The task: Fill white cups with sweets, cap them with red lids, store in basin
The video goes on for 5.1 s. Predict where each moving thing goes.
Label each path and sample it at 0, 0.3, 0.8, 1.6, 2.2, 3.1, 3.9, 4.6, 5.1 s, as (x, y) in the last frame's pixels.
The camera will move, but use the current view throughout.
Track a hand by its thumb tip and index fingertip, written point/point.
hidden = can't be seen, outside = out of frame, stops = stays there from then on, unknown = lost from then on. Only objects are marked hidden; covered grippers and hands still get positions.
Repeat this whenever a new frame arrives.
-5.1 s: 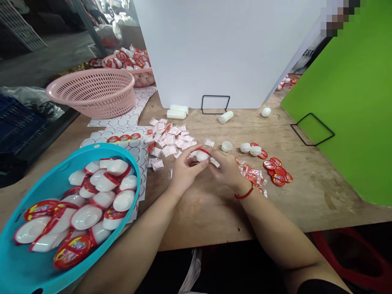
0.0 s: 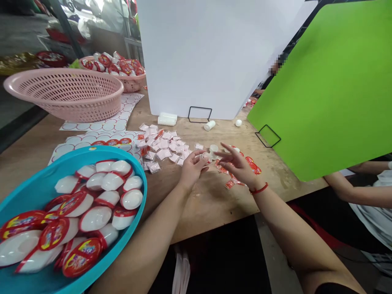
white plastic cup: (206, 158) (207, 163) (205, 160) (197, 155) (201, 154) (206, 157) (151, 142) hidden hidden
red printed lid: hidden hidden (235, 147) (201, 157) (204, 153) (206, 152) (156, 137) hidden hidden
white plastic cup: hidden hidden hidden hidden hidden hidden (203, 155) (200, 155) (177, 145)
left hand: (210, 156)/(206, 152) (211, 161)/(209, 155) (209, 158)/(204, 154) (199, 154)/(196, 148) (204, 154)/(201, 147) (209, 157)/(205, 156) (151, 139)/(175, 131) (191, 146)/(190, 148) (188, 148)/(179, 141)
right hand: (223, 160)/(222, 143) (240, 144)/(241, 142) (230, 145)/(234, 141) (202, 158)/(201, 152) (206, 154)/(202, 151) (207, 158)/(206, 166) (214, 151)/(208, 147) (201, 159)/(198, 151) (196, 151)/(196, 150)

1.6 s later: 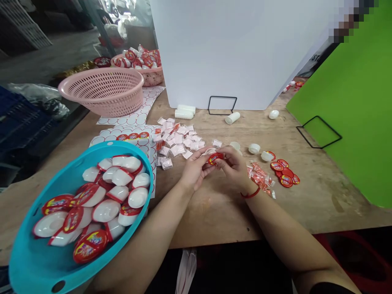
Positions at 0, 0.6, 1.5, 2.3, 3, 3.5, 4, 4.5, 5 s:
white plastic cup: (210, 155) (215, 155) (222, 159) (153, 141) hidden hidden hidden hidden hidden
red printed lid: (215, 158) (220, 154) (222, 153) (159, 136) hidden hidden hidden hidden hidden
white plastic cup: hidden hidden hidden (219, 156) (217, 154) (187, 143) (192, 147) (216, 161) (220, 163)
pink sweet packet: hidden hidden hidden hidden hidden (206, 164) (207, 166) (220, 162) (223, 165)
left hand: (213, 154)/(211, 147) (219, 156)/(216, 146) (224, 160)/(221, 157) (151, 138)/(182, 127) (201, 146)/(202, 147) (199, 147)/(190, 138) (200, 146)/(197, 139) (226, 163)/(223, 150) (225, 165)/(226, 154)
right hand: (216, 160)/(216, 152) (221, 156)/(217, 151) (222, 161)/(221, 169) (231, 152)/(226, 147) (217, 158)/(215, 149) (210, 150)/(211, 149) (216, 165)/(211, 162) (224, 160)/(227, 159) (240, 164)/(244, 165)

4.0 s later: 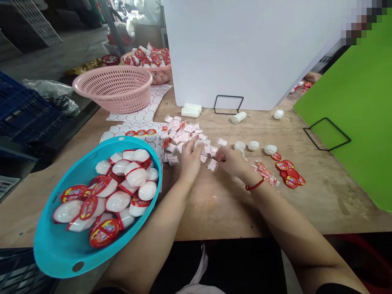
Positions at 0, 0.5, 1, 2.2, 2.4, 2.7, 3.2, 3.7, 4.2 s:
white plastic cup: (198, 145) (221, 159) (226, 161) (228, 164) (230, 168) (228, 169) (228, 170) (220, 164) (226, 156)
red printed lid: (276, 157) (276, 157) (276, 157) (276, 157) (276, 157) (276, 157) (248, 156) (222, 160) (226, 152)
pink sweet packet: (213, 164) (226, 160) (229, 163) hidden hidden hidden hidden hidden hidden
red sweet packet: hidden hidden (244, 167) (229, 162) (230, 165) (228, 168) (226, 168) hidden hidden
left hand: (207, 144)/(203, 137) (232, 161)/(229, 149) (231, 163)/(232, 153) (236, 166)/(233, 158) (236, 167)/(235, 158) (236, 168)/(229, 160) (234, 169)/(227, 158) (221, 162)/(218, 146) (225, 156)/(222, 144)
right hand: (221, 163)/(216, 160) (231, 158)/(233, 157) (245, 163)/(249, 164) (232, 166)/(225, 163) (247, 170)/(241, 159) (274, 158)/(283, 150) (250, 163)/(249, 154) (219, 169)/(212, 160) (221, 165)/(220, 149)

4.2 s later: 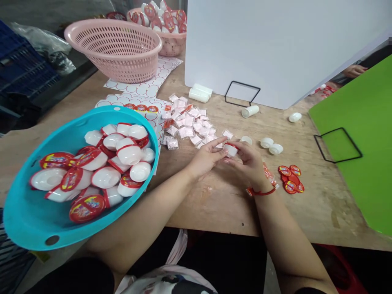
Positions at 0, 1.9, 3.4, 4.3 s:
white plastic cup: (230, 150) (109, 180) stops
red printed lid: (232, 145) (111, 174) stops
white plastic cup: (252, 153) (252, 153) (220, 143) (227, 157)
left hand: (231, 150)/(230, 136) (228, 152)/(228, 143) (226, 148)/(226, 137) (235, 159)/(239, 151)
right hand: (224, 159)/(226, 141) (246, 157)/(258, 138) (222, 142)/(219, 142) (231, 155)/(231, 156)

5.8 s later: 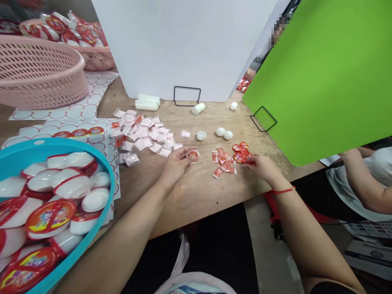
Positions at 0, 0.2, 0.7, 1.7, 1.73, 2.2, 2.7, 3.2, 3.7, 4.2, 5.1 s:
white plastic cup: (193, 156) (197, 157) (198, 159) (198, 143) (187, 146) (80, 223) stops
red printed lid: (247, 161) (232, 152) (199, 155) (200, 136) (188, 138) (79, 219) stops
white plastic cup: (202, 136) (202, 136) (202, 136) (202, 136) (202, 136) (202, 136) (176, 145) (169, 143) (186, 149) (186, 154) (194, 157)
pink sweet packet: hidden hidden hidden hidden hidden hidden hidden (179, 147) (187, 151) (185, 153) hidden
red sweet packet: hidden hidden hidden hidden hidden hidden hidden hidden hidden (211, 155) (192, 155)
left hand: (200, 155)/(197, 149) (201, 156)/(200, 151) (199, 159)/(199, 147) (189, 143)/(190, 142) (187, 144)/(189, 142) (180, 151)/(178, 144) (176, 139)/(175, 135) (175, 141)/(165, 134) (188, 146)/(191, 140) (190, 150)/(190, 148) (198, 159)/(196, 150)
right hand: (245, 164)/(245, 165) (231, 153)/(225, 150) (196, 163)/(191, 154) (188, 155)/(197, 133) (173, 164)/(179, 140) (153, 137)/(150, 119) (177, 154)/(175, 131) (180, 148)/(180, 149) (191, 154)/(194, 155) (208, 153)/(207, 150) (231, 147)/(232, 136)

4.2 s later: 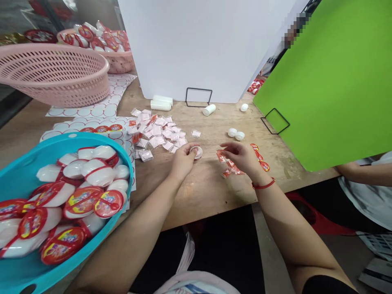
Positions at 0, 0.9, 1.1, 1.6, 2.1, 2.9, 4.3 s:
white plastic cup: (196, 152) (204, 155) (202, 156) (201, 157) (207, 156) (213, 152) (204, 146)
red printed lid: hidden (249, 147) (246, 147) (202, 153) (208, 152) (213, 146) (206, 141)
red sweet packet: (220, 154) (202, 153) (201, 153) hidden hidden hidden hidden
left hand: (201, 148)/(200, 146) (208, 156)/(206, 148) (205, 155)/(202, 150) (207, 156)/(199, 148) (206, 156)/(206, 149) (211, 154)/(210, 147) (207, 152)/(202, 148)
right hand: (218, 152)/(217, 148) (240, 147)/(242, 137) (245, 150)/(244, 142) (200, 164)/(192, 152) (206, 157)/(200, 149) (217, 153)/(208, 149) (200, 142)/(202, 146)

